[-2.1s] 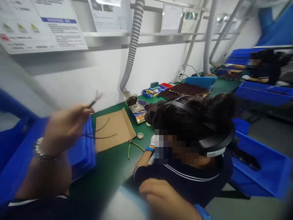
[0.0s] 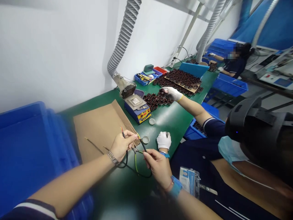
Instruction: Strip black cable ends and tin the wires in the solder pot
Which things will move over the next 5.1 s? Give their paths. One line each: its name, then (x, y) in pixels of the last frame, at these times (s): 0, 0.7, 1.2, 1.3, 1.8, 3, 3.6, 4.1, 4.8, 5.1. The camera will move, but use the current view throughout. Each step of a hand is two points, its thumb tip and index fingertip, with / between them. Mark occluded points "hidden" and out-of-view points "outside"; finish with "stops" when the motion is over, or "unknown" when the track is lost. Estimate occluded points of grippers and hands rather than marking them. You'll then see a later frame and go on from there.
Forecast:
long black cable: (133, 170) (132, 152) (134, 153) (136, 150) (135, 157) (134, 140) stops
short black cable: (126, 147) (124, 147) (128, 147) (129, 147) hidden (128, 142) (126, 143) (127, 144) (126, 140) (126, 139)
left hand: (136, 134)/(135, 137) (130, 150)/(129, 154) unknown
right hand: (145, 152)/(144, 156) (176, 118)/(175, 121) (159, 118)/(158, 119) (158, 119)/(158, 120) (159, 120)/(158, 122) (142, 99)/(142, 100) (146, 100)/(145, 101) (157, 107)/(154, 105) (145, 101)/(144, 102) (142, 100)/(142, 101)

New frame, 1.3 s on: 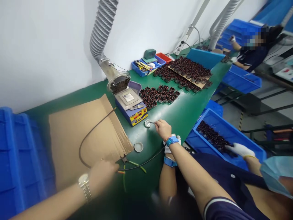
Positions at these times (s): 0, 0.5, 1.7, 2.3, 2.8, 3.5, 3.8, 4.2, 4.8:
long black cable: (121, 170) (122, 173) (117, 160) (113, 166) (108, 176) (115, 164) (116, 160) (115, 159) (96, 160)
short black cable: (110, 168) hidden (108, 164) (104, 167) (106, 169) (105, 161) (105, 160) (105, 159) (92, 156)
right hand: (155, 124)/(154, 124) (156, 125)/(155, 126) (135, 98)/(135, 99) (138, 103)/(136, 103) (151, 122)/(146, 119) (138, 101)/(137, 102) (134, 99)/(134, 100) (134, 98)/(134, 100) (108, 119)/(96, 112)

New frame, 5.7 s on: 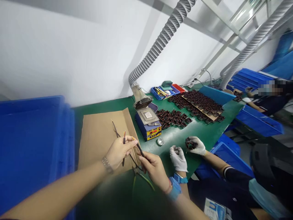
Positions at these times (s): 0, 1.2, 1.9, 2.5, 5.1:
long black cable: (134, 162) (135, 164) (137, 173) (139, 173) (139, 176)
short black cable: (124, 150) (126, 151) (128, 152) (128, 153) (129, 167)
left hand: (138, 140)/(136, 143) (141, 147)/(137, 149) (140, 144)/(142, 151) (140, 146)/(141, 152) (133, 172)/(132, 177)
right hand: (140, 157)/(136, 155) (141, 165)/(138, 173) (148, 168)/(143, 168) (151, 169)/(145, 169) unknown

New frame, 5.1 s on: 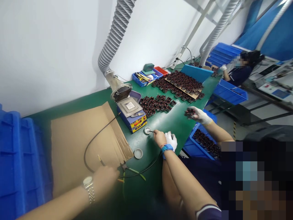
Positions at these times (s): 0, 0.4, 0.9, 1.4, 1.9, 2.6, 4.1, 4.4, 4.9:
long black cable: (122, 177) (121, 170) (120, 161) (120, 161) (117, 166) (102, 163) (113, 164) (110, 192) (90, 163)
short black cable: (110, 172) (107, 168) (103, 164) (102, 165) (102, 167) (102, 169) (100, 166) (102, 161) (97, 180)
left hand: (114, 176)/(114, 180) (114, 171)/(115, 174) (110, 167)/(118, 164) (110, 167)/(118, 164) (108, 170)/(115, 170) (114, 161)/(116, 162) (90, 139)/(98, 133) (98, 144)/(102, 136) (110, 154)/(114, 148)

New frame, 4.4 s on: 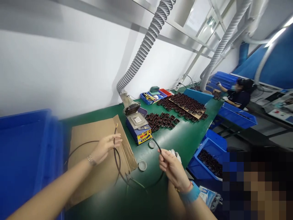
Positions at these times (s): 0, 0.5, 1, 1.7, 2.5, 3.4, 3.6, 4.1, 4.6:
long black cable: (124, 178) (112, 154) (112, 154) (112, 158) (113, 155) (122, 151) (123, 155) stops
short black cable: (119, 156) (116, 167) (114, 169) (112, 169) (115, 167) (127, 161) (129, 163) (131, 161) (132, 161)
left hand: (117, 142)/(120, 138) (127, 148)/(128, 147) (126, 151)/(124, 155) (126, 154)/(123, 158) (125, 147)/(125, 152) (130, 152)/(134, 160) (133, 156)/(136, 163) (135, 155)/(137, 162) (136, 160)/(138, 163)
right hand: (163, 151)/(159, 151) (143, 163)/(141, 164) (133, 169)/(132, 169) (135, 168)/(134, 172) (142, 166)/(139, 166) unknown

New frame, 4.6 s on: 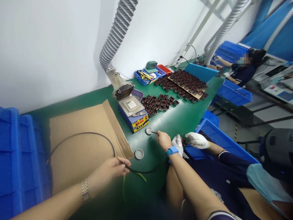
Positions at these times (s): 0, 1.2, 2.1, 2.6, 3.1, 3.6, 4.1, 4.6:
long black cable: (114, 152) (107, 147) (92, 149) (58, 146) (59, 146) (53, 147) (64, 146) (64, 147)
short black cable: (124, 164) (113, 152) (111, 157) (97, 159) (98, 152) (106, 154) (139, 155) (119, 163)
left hand: (129, 164)/(131, 165) (119, 152)/(121, 153) (115, 156)/(121, 155) (100, 156)/(108, 144) (97, 150)/(108, 141) (94, 149)/(105, 141) (98, 146)/(97, 137) (101, 149)/(102, 153)
right hand: (158, 134)/(157, 135) (136, 102)/(135, 102) (129, 119)/(124, 116) (113, 149)/(105, 146) (102, 162)/(99, 162) (106, 157)/(105, 157) (137, 147)/(134, 147) (120, 166)/(117, 163)

